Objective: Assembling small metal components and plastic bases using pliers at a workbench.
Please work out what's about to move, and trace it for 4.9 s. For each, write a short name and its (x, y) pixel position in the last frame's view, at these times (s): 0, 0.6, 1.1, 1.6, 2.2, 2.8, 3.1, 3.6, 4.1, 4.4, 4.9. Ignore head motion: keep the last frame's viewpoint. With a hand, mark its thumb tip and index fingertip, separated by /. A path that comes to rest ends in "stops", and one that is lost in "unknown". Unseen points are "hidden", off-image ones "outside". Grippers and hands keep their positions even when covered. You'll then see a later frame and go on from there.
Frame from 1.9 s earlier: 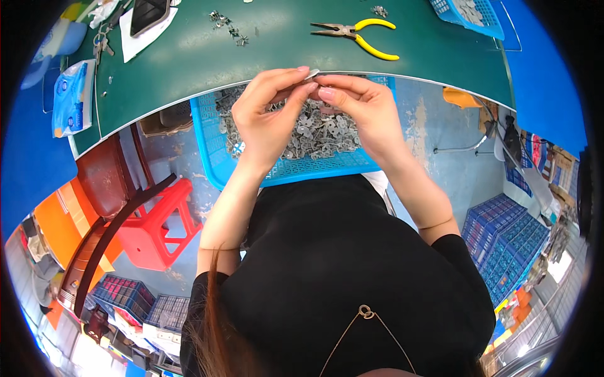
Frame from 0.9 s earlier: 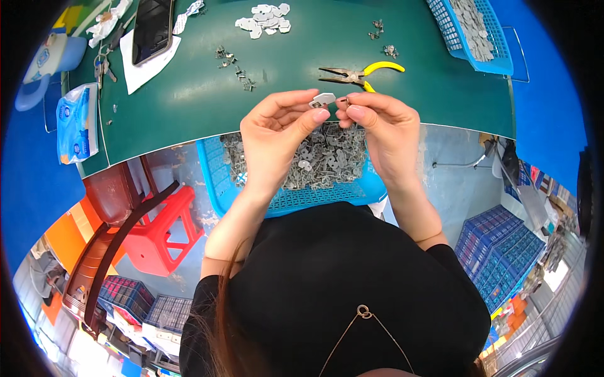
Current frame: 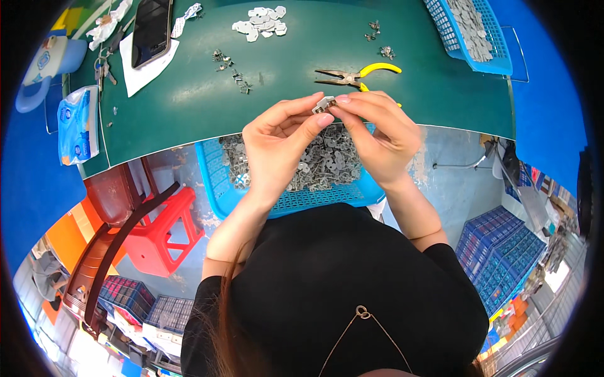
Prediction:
yellow-handled needle-nose pliers: (357, 79) (357, 79) (355, 89) (369, 125) (364, 138) (380, 138) (379, 146) (373, 157) (372, 162) (374, 98) (345, 80)
small flat grey base plate: (325, 104) (318, 102) (310, 109) (310, 121) (316, 132) (314, 137) (316, 137) (315, 141) (320, 147) hidden hidden
left hand: (324, 119)/(318, 95) (311, 109)/(309, 95) (301, 118)/(298, 106) (301, 129)/(297, 125) (307, 136)/(305, 134) (307, 150)/(295, 139) (308, 151)/(300, 144) (307, 152)/(304, 146) (312, 152)/(314, 149) (319, 152)/(317, 138) (254, 33)/(245, 23)
right hand: (339, 111)/(342, 100) (336, 115)/(338, 96) (355, 110)/(364, 75) (387, 130)/(377, 101) (391, 138)/(388, 119) (395, 149)/(387, 121) (401, 147)/(392, 123) (396, 150)/(384, 129) (390, 159)/(388, 139) (377, 119)/(373, 98) (315, 92)/(312, 70)

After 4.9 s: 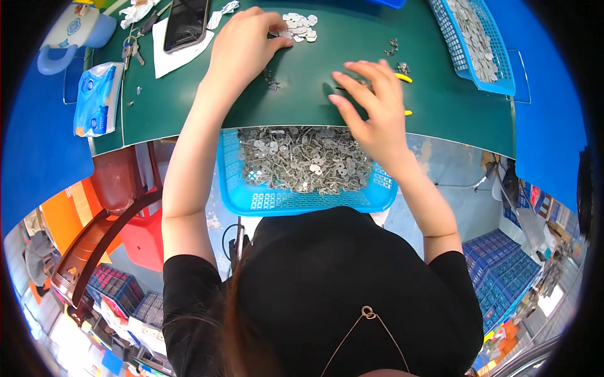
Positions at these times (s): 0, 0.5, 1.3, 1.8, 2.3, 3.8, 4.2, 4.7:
small flat grey base plate: hidden hidden (316, 110) (334, 113) (338, 111) (341, 96) (345, 103) (346, 111)
tiny metal clip: hidden hidden (335, 100) (339, 107) (342, 113) hidden hidden hidden
left hand: (287, 36)/(280, 26) (250, 76)/(239, 75) (303, 112)/(307, 99) (329, 120)/(331, 101) (334, 118)/(333, 99) (332, 102)/(332, 87) (343, 117)/(338, 96) (338, 120)/(338, 101)
right hand: (339, 97)/(339, 76) (282, 96)/(280, 84) (341, 105)/(336, 92) (348, 115)/(346, 107) (355, 114)/(353, 105) (380, 87)/(379, 77) (362, 111)/(361, 101) (353, 124)/(354, 113)

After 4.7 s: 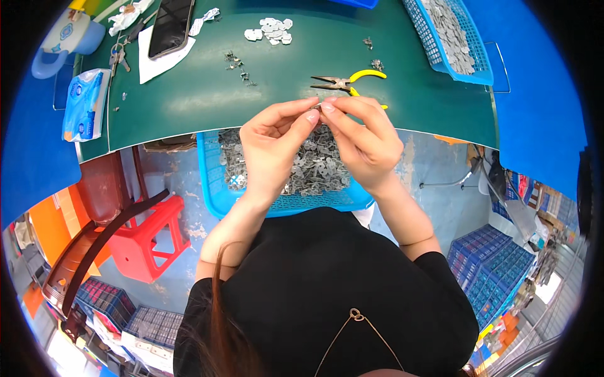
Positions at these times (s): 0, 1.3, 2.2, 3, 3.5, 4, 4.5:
yellow-handled needle-nose pliers: (348, 85) (357, 113) (374, 115) (364, 124) (359, 94) (343, 80) (343, 80)
small flat grey base plate: (319, 107) (301, 107) (301, 116) (310, 116) hidden hidden hidden
left hand: (312, 116)/(311, 98) (290, 120)/(291, 108) (294, 128)/(291, 110) (302, 128)/(305, 110) (307, 131)/(306, 111) (257, 33)/(256, 26) (232, 78)/(228, 63)
right hand: (327, 119)/(325, 108) (370, 122)/(361, 95) (379, 134)/(373, 105) (378, 133)/(374, 108) (357, 107)/(360, 87) (297, 98)/(296, 84) (276, 90)/(277, 83)

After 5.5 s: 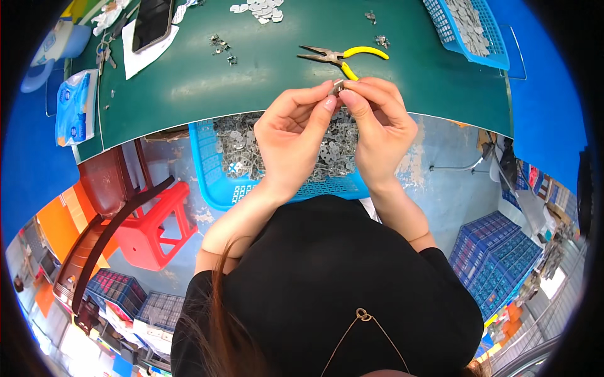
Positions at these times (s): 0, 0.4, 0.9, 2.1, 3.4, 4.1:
small flat grey base plate: (337, 87) (344, 84) (339, 82) (311, 92) (340, 86) (316, 89)
left hand: (329, 103)/(329, 85) (334, 108)/(332, 87) (327, 103)/(326, 85) (303, 102)/(298, 87) (335, 99)/(327, 91) (304, 93)/(303, 82)
right hand: (343, 97)/(347, 85) (342, 98)/(348, 86) (341, 100)/(346, 87) (394, 24)/(390, 11) (344, 93)/(348, 77) (349, 73)/(360, 42)

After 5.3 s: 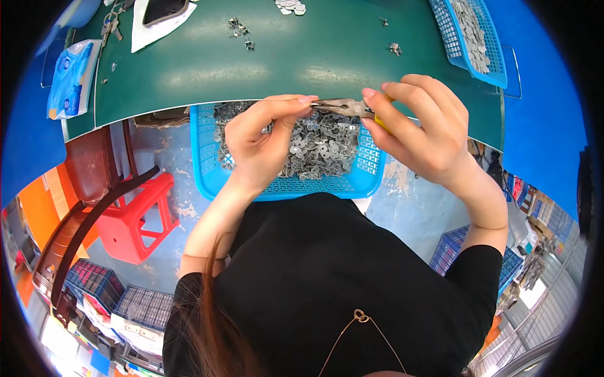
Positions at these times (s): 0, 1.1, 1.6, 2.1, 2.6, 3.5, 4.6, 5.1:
yellow-handled needle-nose pliers: (363, 109) (375, 123) (389, 71) (365, 52) stops
small flat grey base plate: (314, 103) (320, 116) hidden hidden hidden hidden hidden hidden
small flat grey base plate: hidden hidden hidden hidden (218, 21) (308, 54) (321, 49) (315, 55)
left hand: (299, 107)/(303, 101) (313, 123)/(313, 120) (332, 120)/(326, 102) outside (217, 20)/(223, 7) (300, 62)/(299, 46) (313, 73)/(313, 49) (307, 64)/(305, 50)
right hand: (383, 114)/(372, 92) (391, 132)/(383, 108) (389, 87)/(389, 65) (316, 66)/(316, 49) (256, 53)/(266, 43) (319, 62)/(320, 47) (327, 66)/(327, 51) (358, 48)/(357, 35)

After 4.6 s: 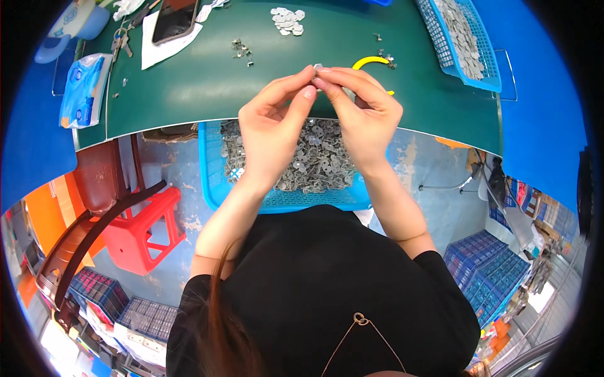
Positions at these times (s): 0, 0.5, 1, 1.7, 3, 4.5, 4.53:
yellow-handled needle-nose pliers: (359, 66) (359, 66) (359, 66) (359, 66) (345, 70) (359, 103) (359, 103)
small flat grey base plate: (317, 69) (312, 75) (303, 79) (324, 77) (291, 92) (302, 103) (302, 103)
left hand: (310, 92)/(309, 69) (305, 84)/(302, 70) (298, 88)/(293, 71) (321, 93)/(315, 73) (284, 99)/(281, 86) (293, 109)/(290, 101) (293, 110)/(291, 102)
right hand: (323, 85)/(322, 71) (352, 65)/(350, 53) (385, 25)/(380, 20) (335, 85)/(339, 73) (348, 80)/(357, 55) (354, 113)/(364, 80) (354, 113)/(364, 81)

